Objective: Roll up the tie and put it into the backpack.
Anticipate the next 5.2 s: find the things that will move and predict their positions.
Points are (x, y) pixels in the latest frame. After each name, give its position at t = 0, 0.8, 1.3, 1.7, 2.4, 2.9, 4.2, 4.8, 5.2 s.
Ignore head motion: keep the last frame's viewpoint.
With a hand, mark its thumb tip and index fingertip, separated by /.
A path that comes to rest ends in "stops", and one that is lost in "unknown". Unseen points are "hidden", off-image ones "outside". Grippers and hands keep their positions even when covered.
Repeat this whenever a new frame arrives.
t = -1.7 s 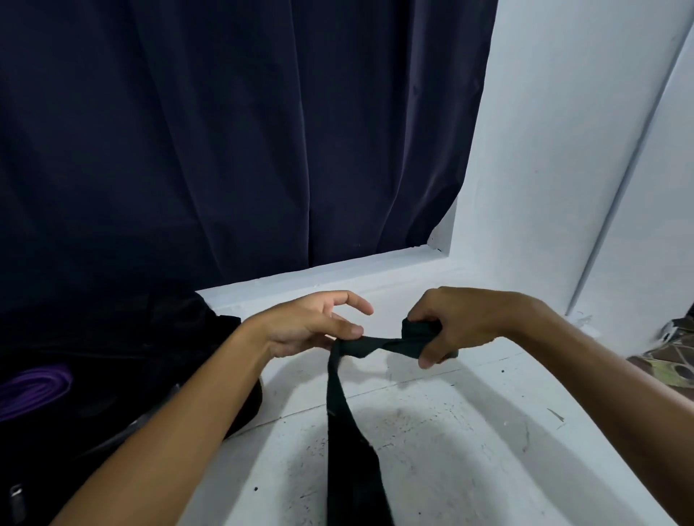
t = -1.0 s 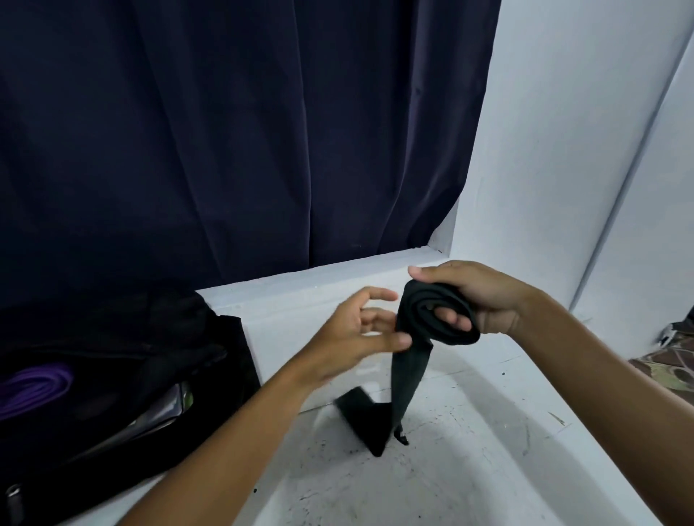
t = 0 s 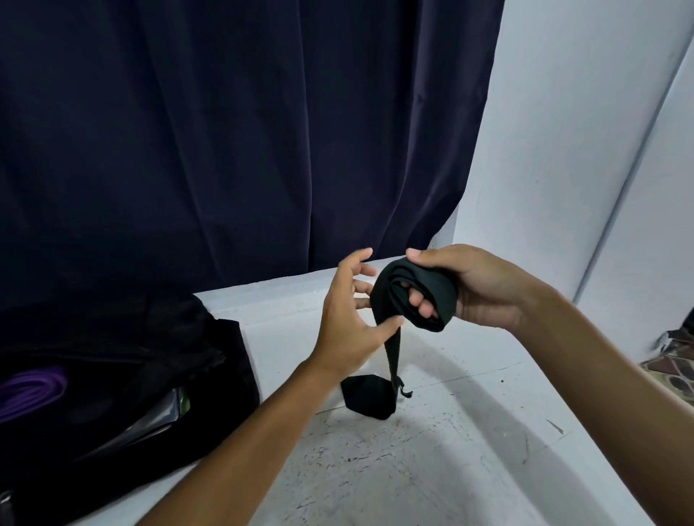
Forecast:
dark green necktie: (395, 298) (390, 297) (406, 307) (394, 336) (387, 356) (378, 324) (373, 326) (360, 342) (358, 365)
left hand: (407, 317)/(376, 252) (358, 259)/(364, 257) (408, 340)/(410, 328) (389, 341)/(381, 314) (329, 284)/(334, 283) (363, 331)/(385, 333) (357, 364)/(368, 360) (320, 300)/(330, 300) (357, 326)/(350, 318)
right hand: (404, 256)/(399, 287) (413, 272)/(408, 299) (415, 239)/(395, 232) (410, 288)/(405, 288) (383, 340)/(380, 361) (392, 272)/(368, 275) (376, 284)/(363, 276) (363, 323)/(339, 328) (358, 351)/(340, 350)

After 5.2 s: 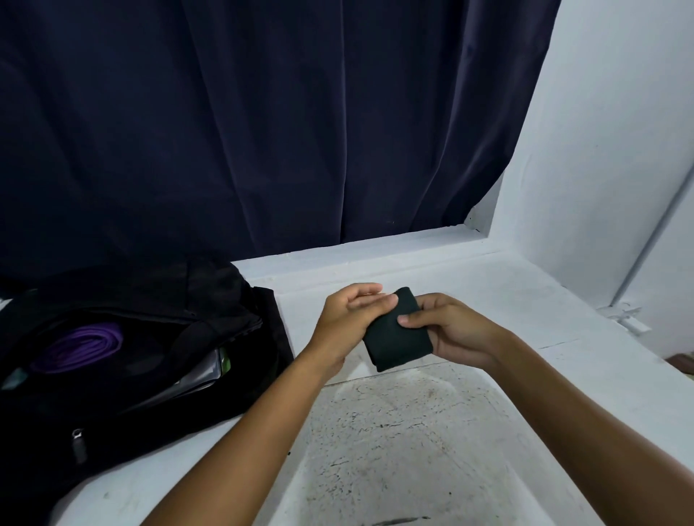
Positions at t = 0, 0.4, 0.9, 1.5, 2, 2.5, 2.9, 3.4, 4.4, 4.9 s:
dark green necktie: (395, 335) (386, 337) (370, 330) (279, 330) (124, 393) (120, 377) (128, 337) (120, 322) (137, 321) hidden
black ASUS backpack: (137, 356) (137, 356) (137, 356) (137, 356) (137, 356) (53, 397) (61, 384) (70, 381) (87, 376) (33, 381)
left hand: (394, 296)/(386, 288) (384, 304)/(397, 310) (368, 297)/(383, 300) (257, 318)/(260, 308) outside (151, 305)/(153, 299) (144, 262)/(145, 266) (142, 255)/(135, 266) (139, 261)/(140, 266) outside/(0, 320)
right hand: (396, 321)/(377, 320) (386, 320)/(373, 322) (373, 307)/(381, 298) (289, 312)/(292, 314) (130, 373)/(120, 363) (118, 353)/(157, 330) (133, 311)/(149, 304) (124, 324)/(133, 306) (136, 323)/(130, 311) (57, 384)/(45, 394)

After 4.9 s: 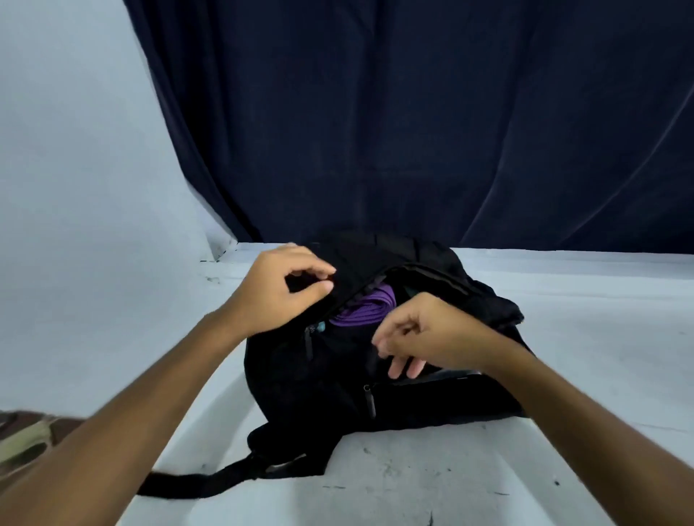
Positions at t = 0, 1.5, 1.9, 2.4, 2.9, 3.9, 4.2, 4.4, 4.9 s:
black ASUS backpack: (363, 336) (366, 331) (381, 344) (382, 340) (395, 343) (396, 333) (399, 354) (401, 400) (358, 488)
left hand: (332, 282)/(335, 271) (286, 347)/(283, 343) (305, 372)/(301, 340) (340, 409)/(343, 368) (371, 391)/(356, 384) (381, 363)/(334, 370) (331, 356)/(328, 350) (282, 385)/(299, 374) outside
right hand: (382, 344)/(375, 351) (443, 328)/(464, 348) (427, 362)/(448, 373) (364, 401)/(383, 429) (406, 394)/(416, 410) (507, 310)/(506, 345) (518, 348)/(537, 396) (504, 444)/(490, 506) outside

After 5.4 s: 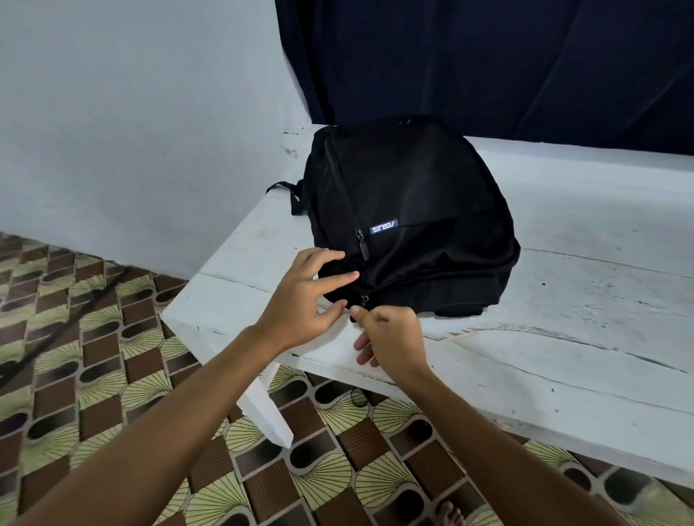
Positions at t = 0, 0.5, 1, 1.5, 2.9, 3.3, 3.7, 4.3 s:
black ASUS backpack: (407, 217) (408, 218) (408, 222) (421, 214) (416, 222) (408, 226) (410, 221) (397, 221)
left hand: (346, 297)/(354, 273) (351, 299)/(352, 285) (346, 295)/(334, 293) (479, 295)/(469, 273) (438, 312)/(417, 315) (404, 323)/(395, 327) (491, 259)/(446, 247) (459, 233)/(411, 245)
right hand: (353, 308)/(357, 335) (363, 322)/(381, 338) (511, 297)/(531, 306) (499, 283)/(513, 277) (462, 311)/(456, 310) (487, 252)/(483, 253) (491, 238)/(487, 242) (482, 202)/(477, 205)

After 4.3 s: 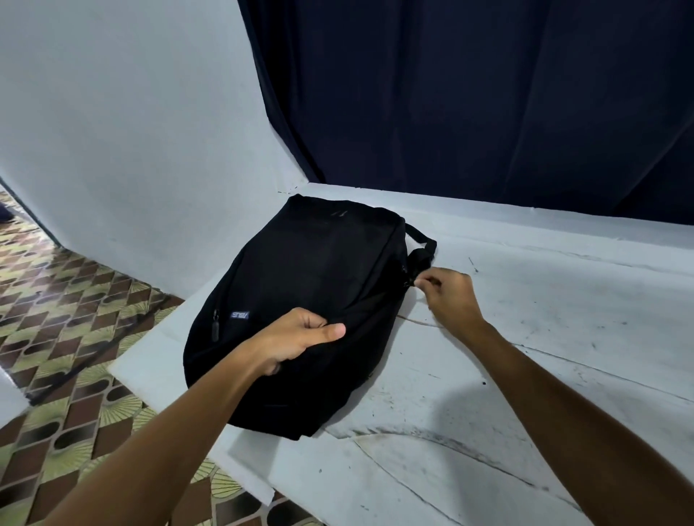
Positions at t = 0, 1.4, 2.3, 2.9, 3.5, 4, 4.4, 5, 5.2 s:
black ASUS backpack: (304, 304) (275, 312) (318, 232) (320, 227) (319, 235) (291, 234) (235, 222) (265, 224) (281, 236)
left hand: (351, 326)/(304, 333) (195, 282)/(236, 291) (225, 61)/(287, 115) (212, 81)/(250, 127) (292, 110)/(327, 137) (246, 80)/(322, 140) (234, 214)/(207, 166) (177, 174)/(188, 172) (136, 183)/(122, 170)
right hand: (419, 282)/(415, 284) (326, 316)/(338, 344) (399, 60)/(400, 111) (439, 68)/(387, 104) (433, 50)/(396, 99) (320, 74)/(336, 156) (223, 81)/(250, 142) (322, 139)/(356, 118) (307, 142)/(320, 135)

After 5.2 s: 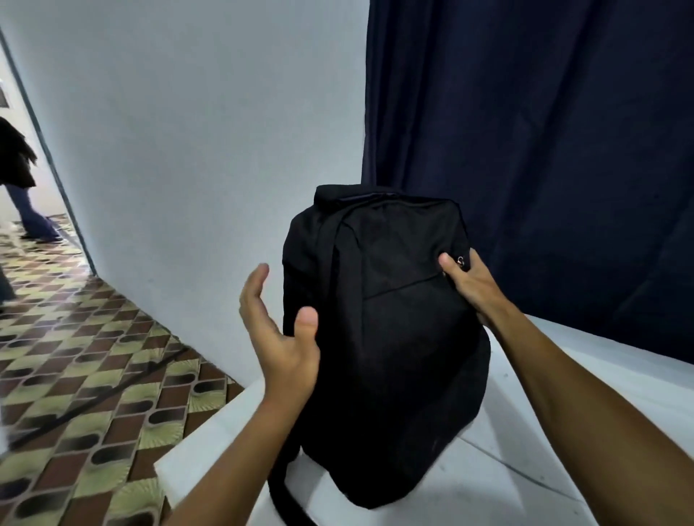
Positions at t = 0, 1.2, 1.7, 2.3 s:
black ASUS backpack: (385, 342) (634, 386) (678, 340) (657, 335)
left hand: (327, 300)/(280, 266) (565, 293)/(547, 279) (608, 251)/(594, 249) (609, 252)/(588, 244)
right hand: (437, 254)/(443, 246) outside outside outside

